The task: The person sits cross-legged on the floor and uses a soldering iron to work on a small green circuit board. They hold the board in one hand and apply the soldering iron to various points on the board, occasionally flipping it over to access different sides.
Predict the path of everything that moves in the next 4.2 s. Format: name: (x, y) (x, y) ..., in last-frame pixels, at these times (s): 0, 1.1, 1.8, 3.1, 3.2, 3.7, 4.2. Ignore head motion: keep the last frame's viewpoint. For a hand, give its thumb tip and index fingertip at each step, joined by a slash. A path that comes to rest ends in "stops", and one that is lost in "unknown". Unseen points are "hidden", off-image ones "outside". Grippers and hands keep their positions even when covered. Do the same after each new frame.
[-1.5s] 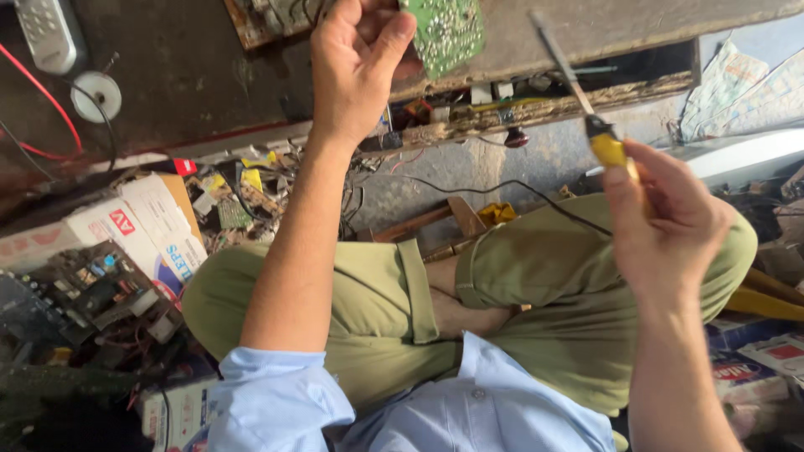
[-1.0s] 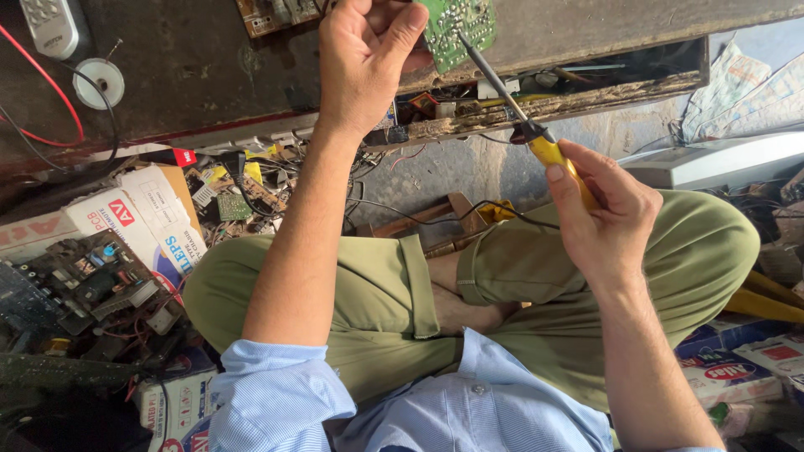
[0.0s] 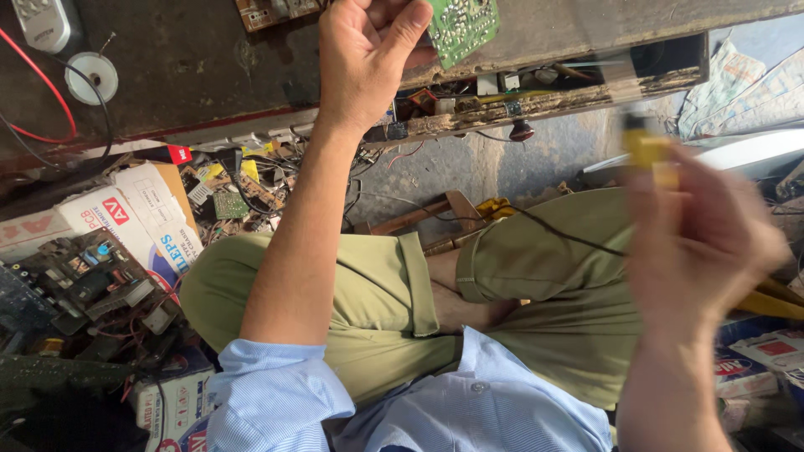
yellow-handled soldering iron: (644, 146) (569, 150) (547, 151) (540, 152) (539, 155) (672, 124) hidden
right hand: (646, 175)/(656, 154) (590, 168)/(602, 152) (560, 171)/(570, 150) (553, 172)/(556, 152) (552, 174)/(555, 154) (689, 155)/(702, 130) (750, 29)/(770, 7)

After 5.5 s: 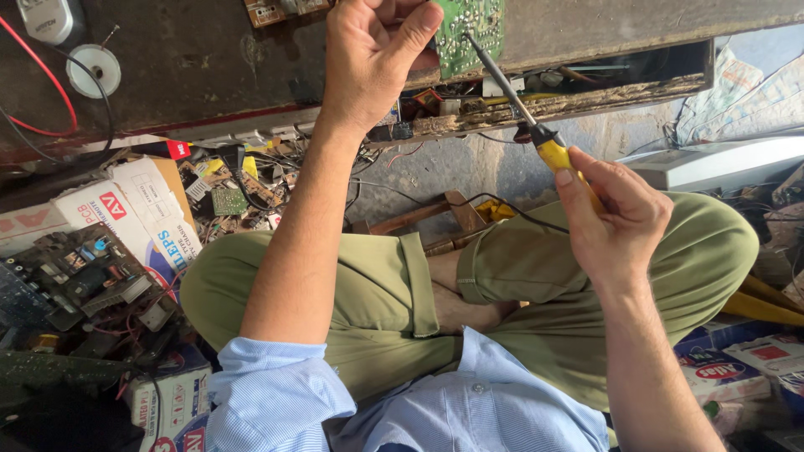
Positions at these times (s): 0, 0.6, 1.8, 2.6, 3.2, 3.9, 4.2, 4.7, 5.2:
yellow-handled soldering iron: (553, 153) (550, 155) (560, 153) (547, 157) (633, 151) (549, 154) (541, 157) (649, 142) (609, 147)
left hand: (433, 13)/(435, 5) (431, 15)/(435, 6) (435, 10)/(436, 13) (433, 12)/(435, 8) (437, 9)/outside (432, 14)/(437, 4) (431, 11)/(433, 4) (438, 9)/(435, 2) outside
right hand: (566, 172)/(575, 152) (567, 175)/(577, 159) (570, 172)/(583, 152) (560, 178)/(572, 156) (641, 174)/(656, 153) (560, 174)/(565, 153) (551, 173)/(559, 153) (687, 159)/(700, 141) (762, 26)/(781, 11)

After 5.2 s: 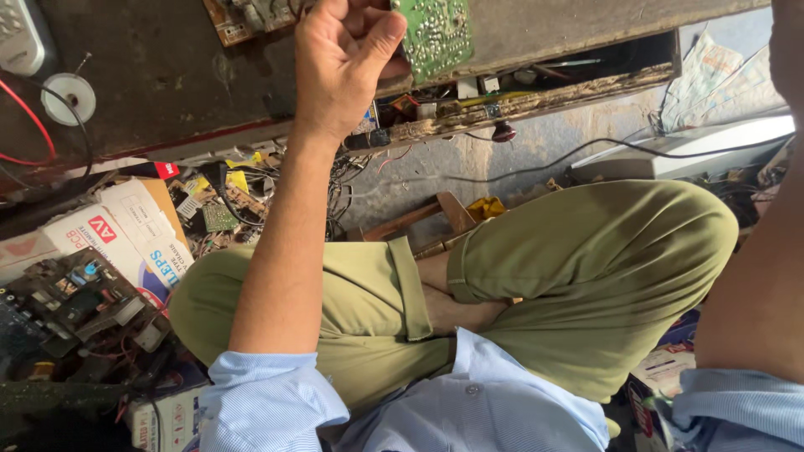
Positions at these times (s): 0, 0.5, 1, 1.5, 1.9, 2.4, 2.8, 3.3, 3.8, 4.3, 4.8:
yellow-handled soldering iron: (589, 140) (554, 148) (530, 153) (570, 152) (591, 150) (544, 147) (544, 140) (740, 139) (562, 157) (539, 159) (536, 163)
left hand: (409, 6)/outside (401, 26)/(402, 9) (405, 25)/(405, 14) (407, 26)/(407, 11) (412, 14)/(405, 26) (408, 21)/(414, 20) (408, 21)/(412, 23) (402, 8)/(400, 25) (401, 9)/(388, 50) (403, 8)/(399, 49) (403, 9)/(405, 48)
right hand: (731, 12)/outside (572, 165)/(583, 148) (543, 171)/(548, 152) (577, 175)/(587, 154) (602, 166)/(616, 147) (559, 166)/(569, 146) (559, 153)/(560, 136) (648, 160)/(659, 146) (576, 172)/(585, 156) (553, 176)/(561, 158) (550, 179)/(555, 161)

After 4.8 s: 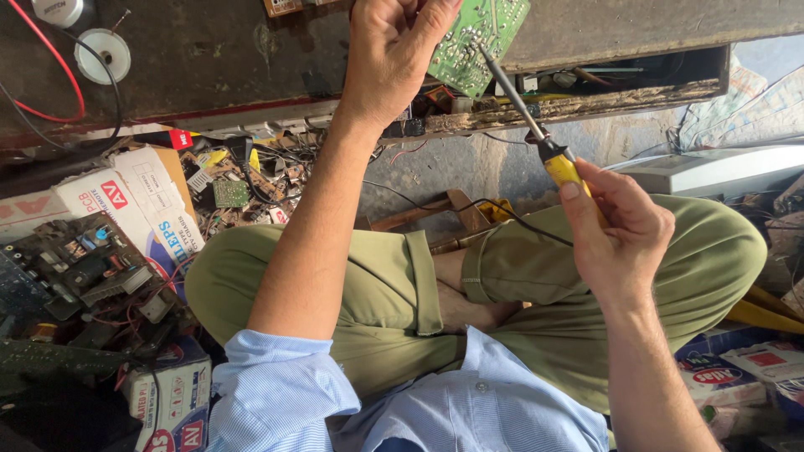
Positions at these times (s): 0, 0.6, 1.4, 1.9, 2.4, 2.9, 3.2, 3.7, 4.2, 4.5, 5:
small green circuit board: (477, 38) (474, 40) (460, 35) (468, 31) (473, 34) (475, 35) (478, 35) (477, 39) (467, 49) stops
yellow-handled soldering iron: (560, 168) (537, 176) (603, 145) (650, 123) (561, 161) (558, 164) (550, 168) (689, 151) (583, 171) (566, 166) (539, 180)
left hand: outside/(442, 37) outside/(437, 34) outside outside/(429, 23) outside/(419, 42) outside/(441, 28) outside/(452, 17) outside/(435, 34) outside/(433, 36) stops
right hand: (573, 186)/(579, 168) (545, 193)/(549, 176) (799, 62)/(797, 59) (661, 146)/(669, 128) (575, 178)/(584, 163) (571, 182)/(578, 163) (560, 184)/(561, 167) (700, 180)/(700, 162) (597, 184)/(609, 171) (580, 184)/(590, 166) (551, 194)/(548, 179)

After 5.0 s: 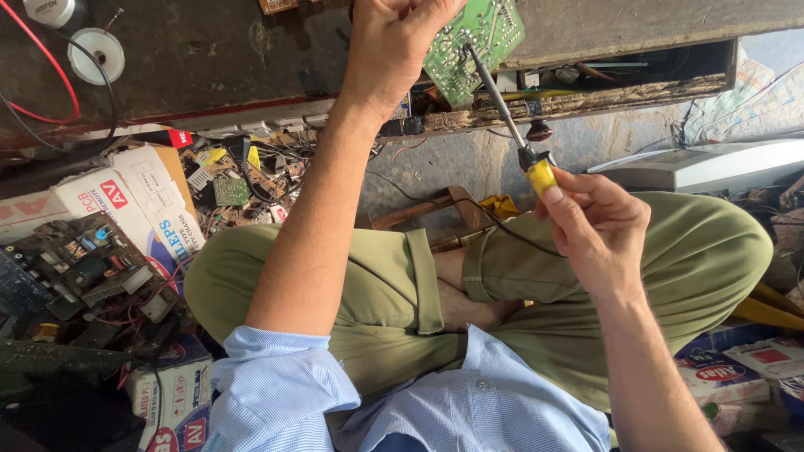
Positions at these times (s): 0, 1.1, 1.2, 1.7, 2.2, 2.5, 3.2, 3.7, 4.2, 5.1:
yellow-handled soldering iron: (541, 177) hidden hidden (560, 167) (547, 165) (559, 162) (611, 159) (568, 162) (551, 162) (655, 155)
left hand: outside/(434, 36) outside/(444, 2) outside/(437, 16) outside/(430, 34) outside/(422, 40) outside/(426, 38) outside/(442, 26) outside/(437, 41) outside/(425, 43) (447, 6)/(443, 10)
right hand: (553, 191)/(550, 176) (781, 43)/(795, 39) (779, 42)/(793, 36) (573, 182)/(585, 164) (562, 183)/(563, 165) (574, 178)/(580, 162) (627, 174)/(644, 157) (582, 180)/(590, 160) (564, 177)/(564, 162) (661, 171)/(678, 151)

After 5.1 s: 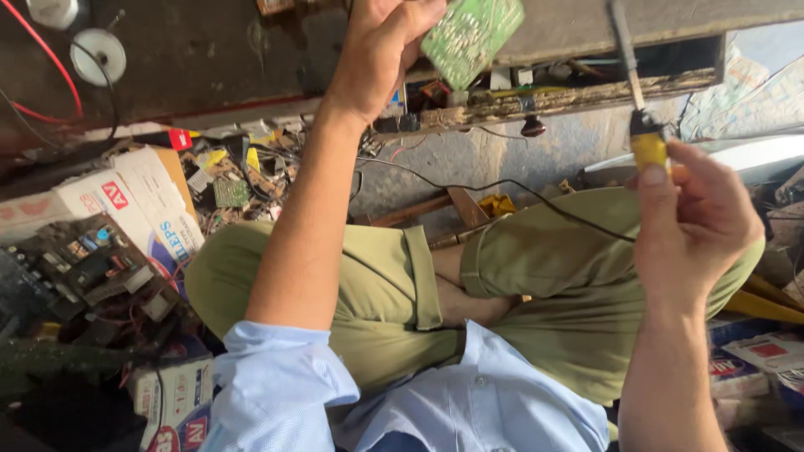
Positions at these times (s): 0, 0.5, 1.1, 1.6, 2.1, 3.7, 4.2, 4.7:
small green circuit board: (472, 31) (485, 41) (459, 38) (461, 45) (480, 36) (464, 35) stops
yellow-handled soldering iron: (648, 149) (651, 158) (566, 154) (547, 151) (549, 141) (751, 68) (644, 107) (558, 139)
left hand: (441, 6)/(438, 10) (462, 72)/outside (402, 8)/outside (414, 24)/outside (436, 53)/outside (430, 37)/outside (426, 35)/outside (429, 28)/outside
right hand: (654, 165)/(670, 146) (655, 179)/(666, 164) (577, 171)/(585, 151) (558, 166)/(560, 148) (563, 153)/(560, 139) (745, 90)/(780, 61) (764, 25)/outside (567, 159)/(577, 139)

